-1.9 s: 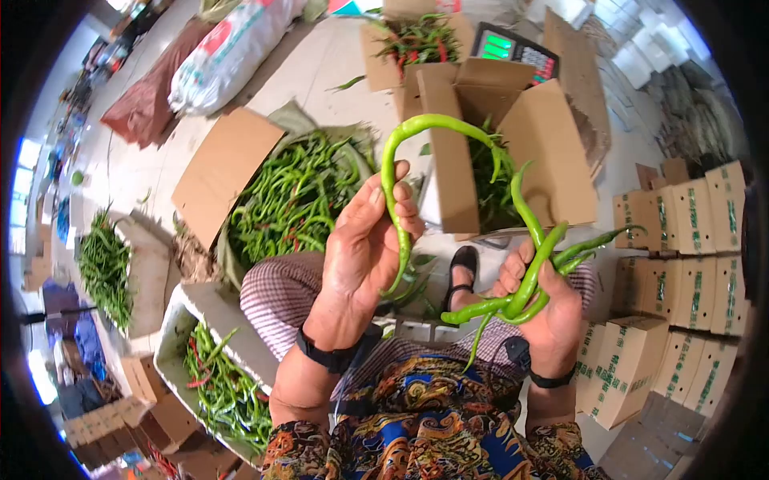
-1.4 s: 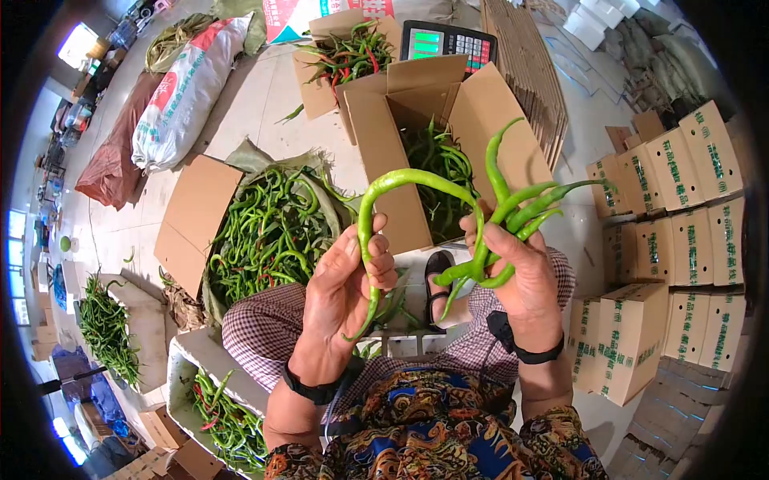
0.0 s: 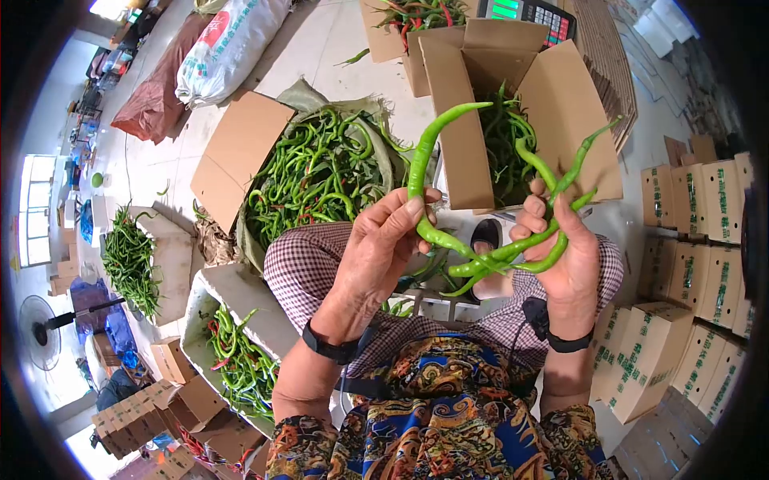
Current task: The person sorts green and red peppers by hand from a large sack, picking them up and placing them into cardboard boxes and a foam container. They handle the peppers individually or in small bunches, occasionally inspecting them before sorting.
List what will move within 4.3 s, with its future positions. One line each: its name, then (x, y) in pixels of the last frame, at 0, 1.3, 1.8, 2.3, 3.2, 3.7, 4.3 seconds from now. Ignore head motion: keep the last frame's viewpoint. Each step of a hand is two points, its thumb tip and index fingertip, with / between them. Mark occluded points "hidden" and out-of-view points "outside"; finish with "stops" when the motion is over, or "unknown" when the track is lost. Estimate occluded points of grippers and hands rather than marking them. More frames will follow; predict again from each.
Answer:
long curved green pepper: (417, 174) (399, 164) (258, 226) hidden hidden hidden hidden
small bunch of green peppers: (543, 228) (533, 208) (452, 216) (444, 243) (453, 224) (447, 196) (530, 98)
straight green pepper: (505, 252) (439, 195) (210, 223) hidden hidden hidden hidden
long green pepper: hidden hidden hidden hidden (414, 282) (364, 272) (195, 385)
left hand: (415, 200)/(435, 197) (431, 198)/(444, 178) (237, 271)/(227, 237) (363, 273)/(365, 245) (395, 290)/(419, 268) (309, 335)/(315, 326) (208, 386)/(197, 382)
right hand: (567, 199)/(540, 184) (540, 214)/(522, 197) (464, 225)/(432, 205) (461, 223)/(436, 220) (459, 215)/(447, 170) (432, 246)/(430, 211) (541, 110)/(547, 88)

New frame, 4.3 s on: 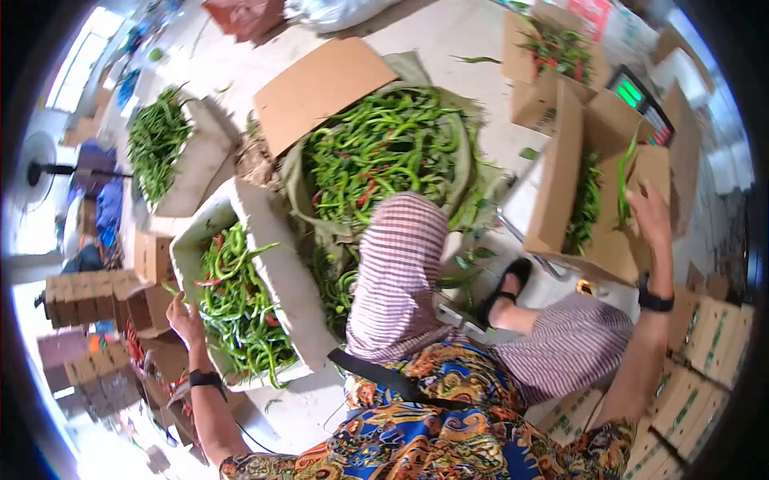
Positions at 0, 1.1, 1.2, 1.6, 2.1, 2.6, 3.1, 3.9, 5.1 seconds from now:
curled red peppers: hidden (373, 182) (376, 186) (356, 138) (387, 157) (351, 157) (340, 157) (373, 165) (373, 175)
long red pepper: hidden (387, 132) (387, 132) (387, 132) (387, 132) (386, 146) (418, 101) (457, 130) (474, 165)
left hand: (190, 301)/(179, 293) (366, 200)/(366, 190) (375, 201)/(373, 191) (366, 144)/(365, 140) (381, 162)/(385, 150) (362, 163)/(359, 162) (353, 158)/(354, 164) (383, 169)/(382, 172) (374, 181)/(374, 178)
right hand: (630, 194)/(640, 179) (421, 200)/(426, 197) (430, 184)/(441, 175) (410, 164)/(403, 152) (424, 152)/(423, 148) (379, 157)/(395, 159) (417, 105)/(412, 111) (470, 112)/(459, 111) (464, 168)/(464, 161)

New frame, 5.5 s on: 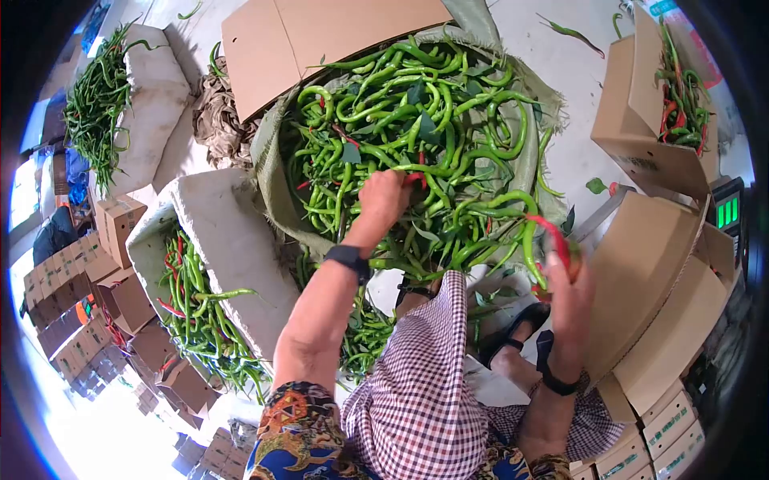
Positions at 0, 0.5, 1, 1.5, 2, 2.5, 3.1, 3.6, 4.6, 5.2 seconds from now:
curled red peppers: (415, 179) (380, 190) (480, 243) (487, 251) (292, 174) (150, 287) (182, 321) stops
long red pepper: (559, 246) (539, 224) (562, 242) (538, 221) (389, 203) (197, 346) (200, 338) stops
half-ripe green and red pepper: (538, 274) (523, 238) (591, 238) (574, 245) (574, 376) hidden hidden hidden hidden hidden
large bunch of green peppers: hidden hidden hidden hidden hidden hidden hidden (413, 137) (363, 213) (421, 194)
handful of green peppers: hidden hidden hidden hidden hidden hidden hidden (469, 244) (467, 230) (488, 217)
left hand: (407, 187)/(398, 185) (395, 201)/(401, 185) (511, 269)/(508, 245) (514, 277)/(519, 241) (324, 182)/(345, 179) (165, 343)/(175, 326) (309, 307)/(308, 281) (414, 154)/(413, 138) (367, 230)/(367, 219) (434, 221)/(435, 203)
right hand: (550, 258)/(555, 246) (537, 242)/(543, 219) (586, 233)/(568, 205) (557, 261)/(530, 214) (606, 359)/(592, 347) unknown

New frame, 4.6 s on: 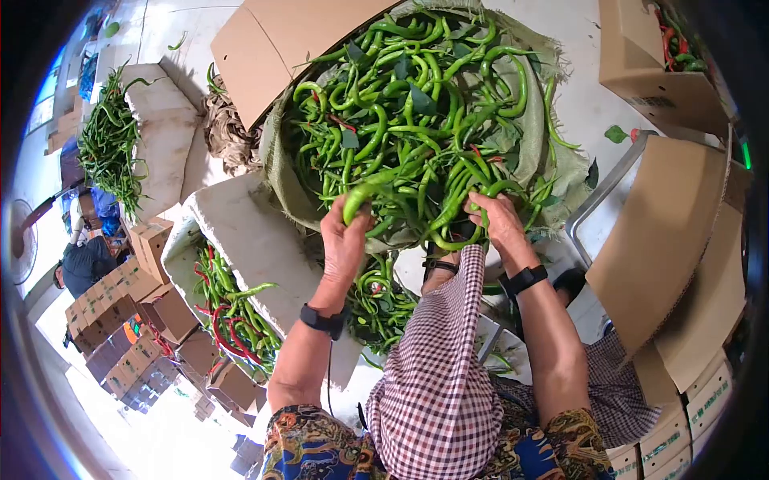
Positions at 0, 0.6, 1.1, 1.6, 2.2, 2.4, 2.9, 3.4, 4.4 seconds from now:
large bunch of green peppers: (363, 194) (413, 166) (401, 159) (428, 143) (479, 157) (482, 166) (199, 277) hidden (527, 471)
handful of green peppers: (481, 198) (490, 178) (501, 176) (521, 144) (499, 147) (508, 156) (694, 262) outside (559, 475)
left hand: (369, 210)/(369, 199) (431, 190)/(431, 172) (415, 184)/(413, 168) (437, 166)/(418, 143) (474, 189)/(461, 138) (480, 194)/(473, 148) (216, 317)/(235, 157) unknown
right hand: (472, 193)/(470, 191) (466, 192)/(456, 176) (492, 184)/(481, 173) (508, 148)/(506, 139) (475, 148)/(479, 134) (498, 154)/(485, 137) (657, 292)/(622, 203) outside (527, 470)/(550, 456)

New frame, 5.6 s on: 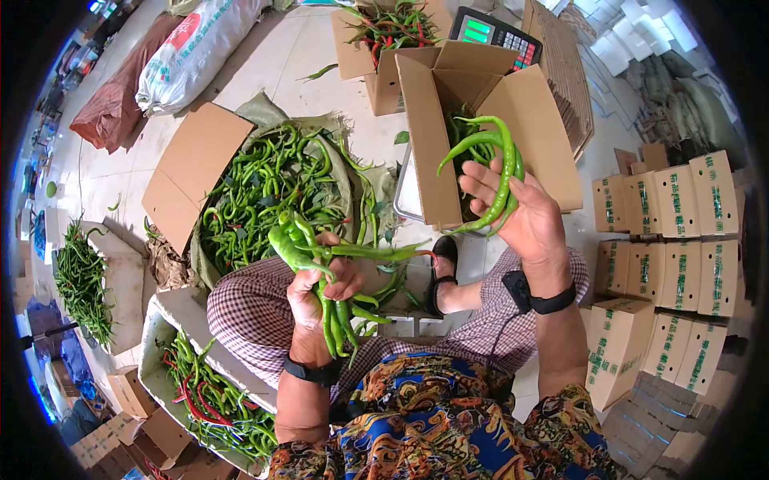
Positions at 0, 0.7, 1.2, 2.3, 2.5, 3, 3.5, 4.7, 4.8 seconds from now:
large bunch of green peppers: (315, 264) (313, 267) (312, 267) (304, 254) (309, 261) (318, 267) (342, 278) (327, 266) (327, 267)
handful of green peppers: (502, 168) (465, 178) hidden hidden hidden hidden hidden hidden hidden
green pepper with red tip: (379, 253) (377, 265) (418, 257) outside hidden hidden hidden hidden hidden
few slender green peppers: hidden hidden hidden hidden hidden (395, 334) (370, 238) (404, 258) (400, 263)
left hand: (311, 264)/(331, 239) (307, 264)/(338, 240) (310, 261)/(340, 230) (308, 249)/(319, 236) (310, 251)/(329, 237) (321, 250)/(333, 238) (329, 259)/(369, 244) (318, 239)/(345, 239) (316, 239)/(343, 237)
right hand: (519, 175)/(491, 159) (421, 233)/(403, 226) (410, 232)/(395, 238) outside (369, 195)/(373, 194) (415, 301)/(410, 293) (360, 256)/(349, 246) (396, 244)/(388, 229) (390, 257)/(381, 241)

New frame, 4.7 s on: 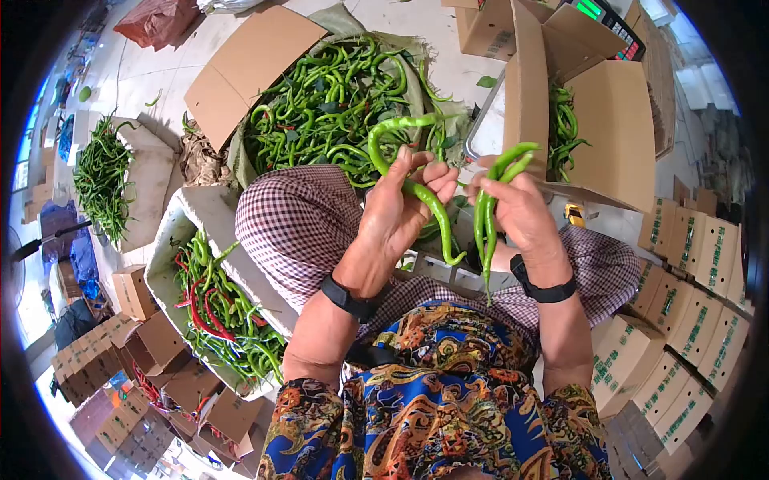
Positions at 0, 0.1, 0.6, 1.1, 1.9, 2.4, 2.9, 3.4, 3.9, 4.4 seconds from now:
large bunch of green peppers: (402, 182) (403, 183) (399, 167) hidden hidden hidden hidden hidden hidden hidden
few slender green peppers: (490, 198) (484, 203) (466, 245) (584, 97) hidden hidden hidden hidden hidden hidden
dark green and reddish peppers: hidden hidden hidden hidden hidden (398, 107) (359, 126) (357, 131) (381, 129) (398, 114)
left hand: (402, 149)/(431, 158) (400, 149)/(430, 155) (422, 166)/(435, 126) (211, 199)/(226, 161) (328, 169)/(326, 152) (289, 177)/(293, 177) (325, 172)/(329, 171) (334, 156)/(333, 149) (284, 154)/(282, 152) (379, 129)/(383, 122)
right hand: (487, 180)/(479, 162) (477, 192)/(468, 173) (447, 223)/(431, 231) (583, 148)/(574, 150) (397, 147)/(398, 138) (401, 114)/(400, 121) (353, 137)/(352, 145) (340, 145)/(338, 151) (392, 104)/(377, 106) (391, 117)/(383, 120)

